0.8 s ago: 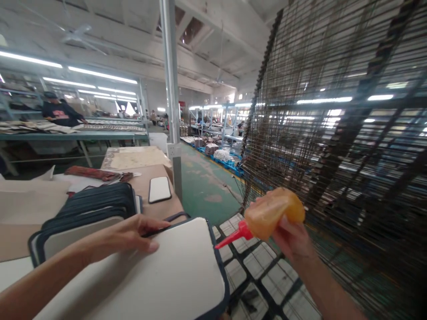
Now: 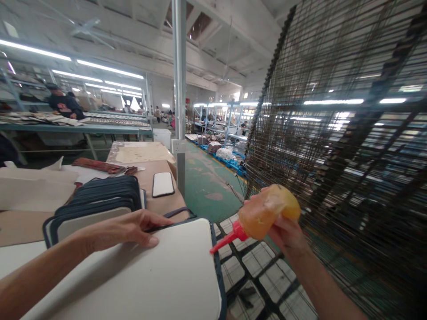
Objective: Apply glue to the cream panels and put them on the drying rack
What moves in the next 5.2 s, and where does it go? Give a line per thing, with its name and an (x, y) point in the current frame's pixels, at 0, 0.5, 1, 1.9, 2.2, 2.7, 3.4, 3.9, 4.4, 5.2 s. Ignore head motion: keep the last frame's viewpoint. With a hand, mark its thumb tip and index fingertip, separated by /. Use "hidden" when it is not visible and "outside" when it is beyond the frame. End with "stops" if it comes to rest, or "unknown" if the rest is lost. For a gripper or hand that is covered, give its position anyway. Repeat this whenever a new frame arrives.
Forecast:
amber glue bottle with red nozzle: (265, 213) (269, 226) (271, 231) (276, 239) (273, 235) (269, 235) (259, 240) (255, 245) (256, 250) (257, 262)
cream panel with navy trim: (141, 279) (127, 289) (123, 292) (132, 273) (146, 263) (162, 261) (153, 266) (150, 269) (154, 268) (167, 251)
left hand: (160, 244)/(184, 232) (157, 244)/(181, 232) (152, 246)/(176, 234) (148, 234)/(167, 219) (158, 232)/(171, 219) (165, 229)/(175, 216) (166, 225)/(175, 213) (168, 219)/(175, 208) (174, 211)/(178, 204) (181, 198)/(183, 194)
right hand: (276, 216)/(268, 191) (277, 224)/(261, 198) (281, 233)/(270, 201) (283, 240)/(288, 215) (279, 236)/(286, 219) (274, 235)/(283, 218) (265, 241)/(273, 226) (260, 247)/(267, 221) (260, 255)/(268, 227) (262, 267)/(269, 233)

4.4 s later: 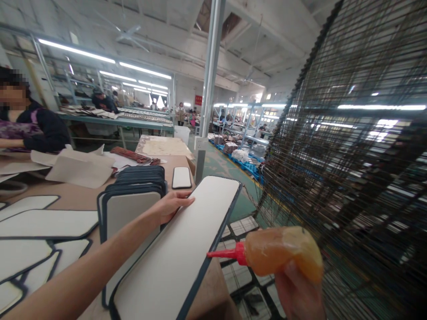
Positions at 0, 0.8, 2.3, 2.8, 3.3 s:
amber glue bottle with red nozzle: (279, 252) (278, 263) (286, 225) (266, 222) (270, 221)
cream panel with navy trim: (180, 249) (190, 236) (219, 240) (209, 228) (206, 220)
left hand: (200, 202)/(202, 196) (205, 191)/(206, 187) (227, 205)/(221, 192) (217, 198)/(216, 186) (212, 193)/(217, 184)
right hand: (284, 256)/(292, 231) (286, 269)/(293, 239) (295, 221)/(303, 211) (270, 226)/(281, 214) (271, 225)/(284, 215)

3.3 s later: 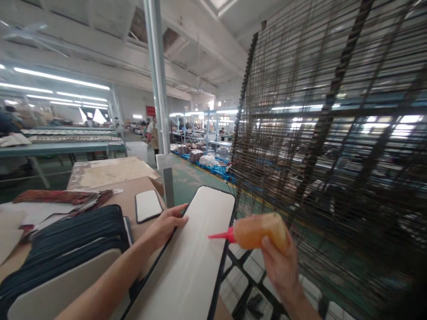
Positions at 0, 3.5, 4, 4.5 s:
cream panel with navy trim: (191, 258) hidden hidden outside

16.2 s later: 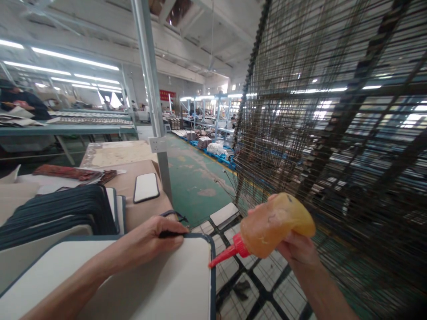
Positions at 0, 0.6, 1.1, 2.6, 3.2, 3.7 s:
amber glue bottle with red nozzle: (272, 226) (274, 234) (278, 240) (289, 217) (277, 223) (273, 227)
cream panel with navy trim: hidden (128, 283) (126, 275) (192, 242) (187, 246) (184, 250)
right hand: (283, 229)/(275, 195) (286, 238)/(276, 199) (291, 246)/(280, 209) (297, 220)/(304, 204) (285, 225)/(291, 206) (280, 229)/(285, 212)

